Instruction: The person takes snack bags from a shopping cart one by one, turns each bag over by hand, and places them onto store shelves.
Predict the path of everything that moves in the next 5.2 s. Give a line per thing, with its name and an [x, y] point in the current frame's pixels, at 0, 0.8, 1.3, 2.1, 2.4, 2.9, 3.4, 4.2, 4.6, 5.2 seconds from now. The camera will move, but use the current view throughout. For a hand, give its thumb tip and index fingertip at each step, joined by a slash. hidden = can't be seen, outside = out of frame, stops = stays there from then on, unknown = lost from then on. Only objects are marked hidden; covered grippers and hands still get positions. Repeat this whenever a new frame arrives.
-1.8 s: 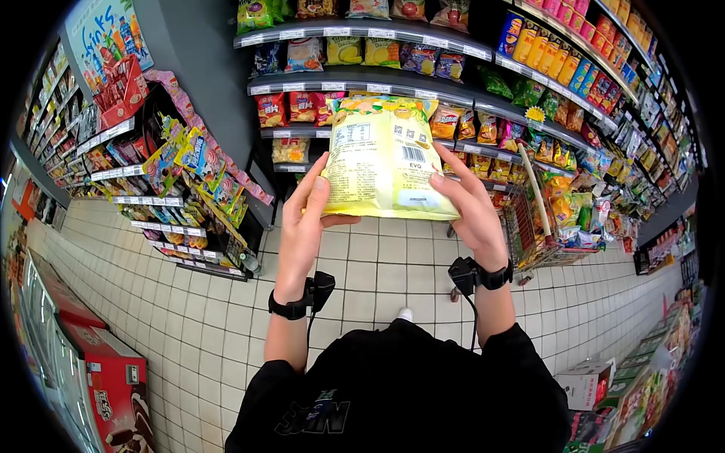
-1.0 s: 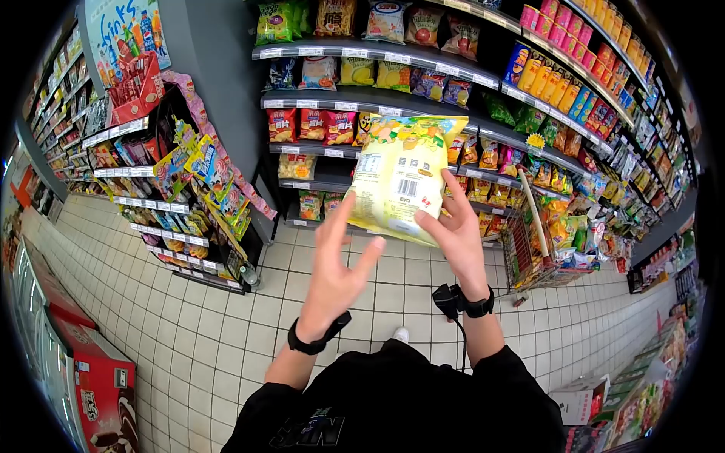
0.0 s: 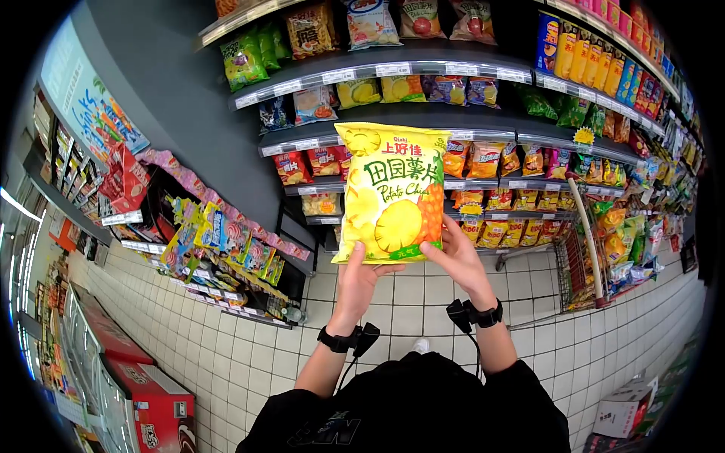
yellow pineapple potato chip bag: [393, 193] [408, 123] [402, 95] [398, 86] [398, 90] [403, 96] stops
left hand: [359, 239]/[375, 224] [391, 152]/[380, 131] [385, 113]/[377, 99] [381, 89]/[377, 90] [372, 85]/[369, 89] [387, 106]/[389, 110] [400, 217]/[400, 231] [340, 365]/[344, 362] [419, 362]/[426, 362] [606, 345]/[605, 348]
right hand: [421, 244]/[432, 208] [430, 141]/[437, 125] [413, 108]/[417, 100] [408, 97]/[413, 88] [408, 92]/[418, 88] [422, 113]/[425, 112] [463, 204]/[473, 223] [420, 373]/[423, 383] [514, 381]/[507, 378] [633, 371]/[633, 367]

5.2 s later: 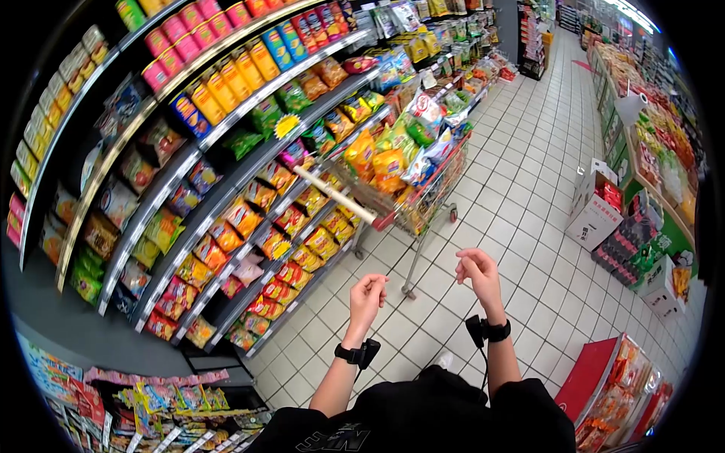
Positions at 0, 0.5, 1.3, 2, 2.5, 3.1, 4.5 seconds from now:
white and red shrimp flakes bag: [426, 113] [426, 113] [426, 113] [425, 109] [424, 91] [428, 87] [479, 170]
left hand: [381, 275]/[386, 276] [433, 185]/[437, 187] [423, 117]/[422, 121] [437, 108]/[422, 115] [435, 92]/[424, 92] [433, 89]/[419, 89] [499, 182]/[469, 177]
right hand: [464, 255]/[457, 253] [491, 174]/[487, 173] [457, 94]/[456, 95] [437, 105]/[437, 99] [442, 87]/[439, 84] [449, 74]/[437, 76] [499, 143]/[474, 142]

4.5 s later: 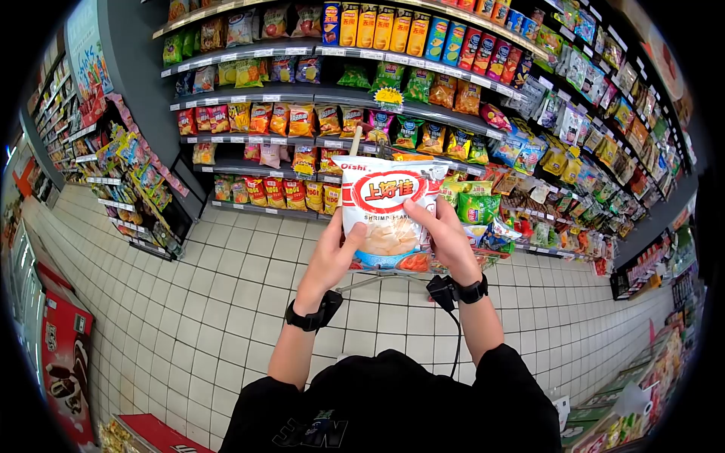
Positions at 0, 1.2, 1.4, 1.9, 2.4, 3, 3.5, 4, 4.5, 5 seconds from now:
white and red shrimp flakes bag: [389, 214] [487, 291] [501, 309] [413, 348] [111, 349] [90, 333] [90, 297] [91, 222] [94, 165] [100, 135]
left hand: [364, 221]/[361, 198] [483, 308]/[470, 284] [497, 326]/[484, 300] [381, 373]/[381, 344] [83, 356]/[96, 338] [70, 344]/[79, 328] [70, 307]/[81, 295] [72, 230]/[83, 223] [76, 172]/[86, 162] [82, 150]/[89, 138]
right hand: [410, 199]/[407, 187] [538, 297]/[515, 267] [545, 314]/[525, 294] [476, 364]/[456, 337] [108, 367]/[118, 343] [84, 336]/[93, 320] [85, 298]/[93, 286] [86, 221]/[100, 210] [90, 172]/[99, 166] [94, 142]/[105, 138]

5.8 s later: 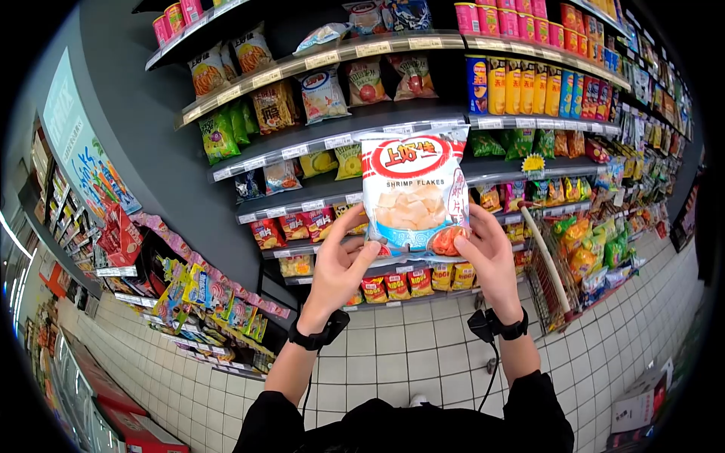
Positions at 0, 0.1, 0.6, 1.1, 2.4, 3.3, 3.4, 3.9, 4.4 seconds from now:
white and red shrimp flakes bag: [415, 193] [416, 180] [375, 113] [375, 107] [419, 102] [413, 109] [416, 107] [419, 99] [417, 87]
left hand: [374, 246]/[361, 208] [381, 225]/[369, 191] [350, 152]/[339, 123] [369, 145]/[360, 122] [396, 113]/[392, 102] [387, 98]/[392, 103] [384, 97]/[384, 96] [409, 123]/[409, 98] [412, 124]/[404, 99]
right hand: [457, 243]/[464, 208] [456, 221]/[464, 190] [409, 139]/[414, 119] [383, 130]/[395, 107] [444, 106]/[434, 103] [434, 107]/[431, 100] [436, 102]/[432, 101] [445, 89]/[430, 94] [433, 90]/[434, 84]

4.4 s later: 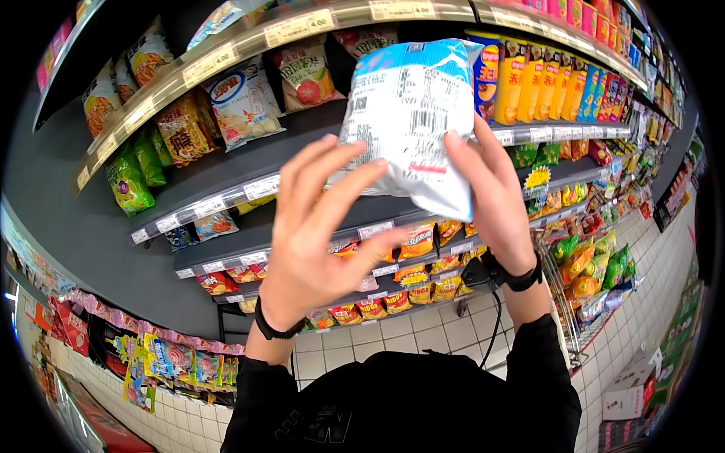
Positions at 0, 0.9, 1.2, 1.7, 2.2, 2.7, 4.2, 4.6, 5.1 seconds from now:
white and red shrimp flakes bag: [410, 122] [162, 76] outside outside outside outside outside outside hidden
left hand: [399, 231]/[378, 166] [144, 159]/[120, 138] [153, 35]/[152, 13] outside outside outside [539, 360]/[540, 357] [600, 425]/[599, 423] [625, 396]/[623, 395]
right hand: [452, 133]/[444, 103] [245, 122]/[280, 52] outside outside outside outside [581, 383]/[579, 380] [611, 447]/[611, 445] unknown

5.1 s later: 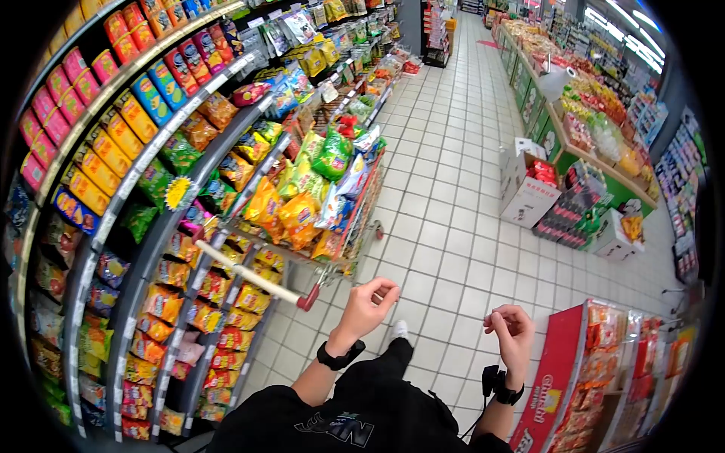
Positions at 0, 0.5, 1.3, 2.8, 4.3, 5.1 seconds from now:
blue and white fish snack bag: [367, 140] [367, 140] [367, 140] [371, 137] [349, 52] [372, 55]
left hand: [397, 288]/[396, 286] [392, 190]/[391, 192] [392, 141]/[375, 135] [369, 134]/[355, 134] [368, 41]/[357, 46] [392, 38]/[383, 47]
right hand: [496, 311]/[494, 310] [487, 183]/[487, 182] [444, 100]/[440, 101] [379, 123]/[369, 121] [375, 28]/[355, 29] [392, 34]/[378, 42]

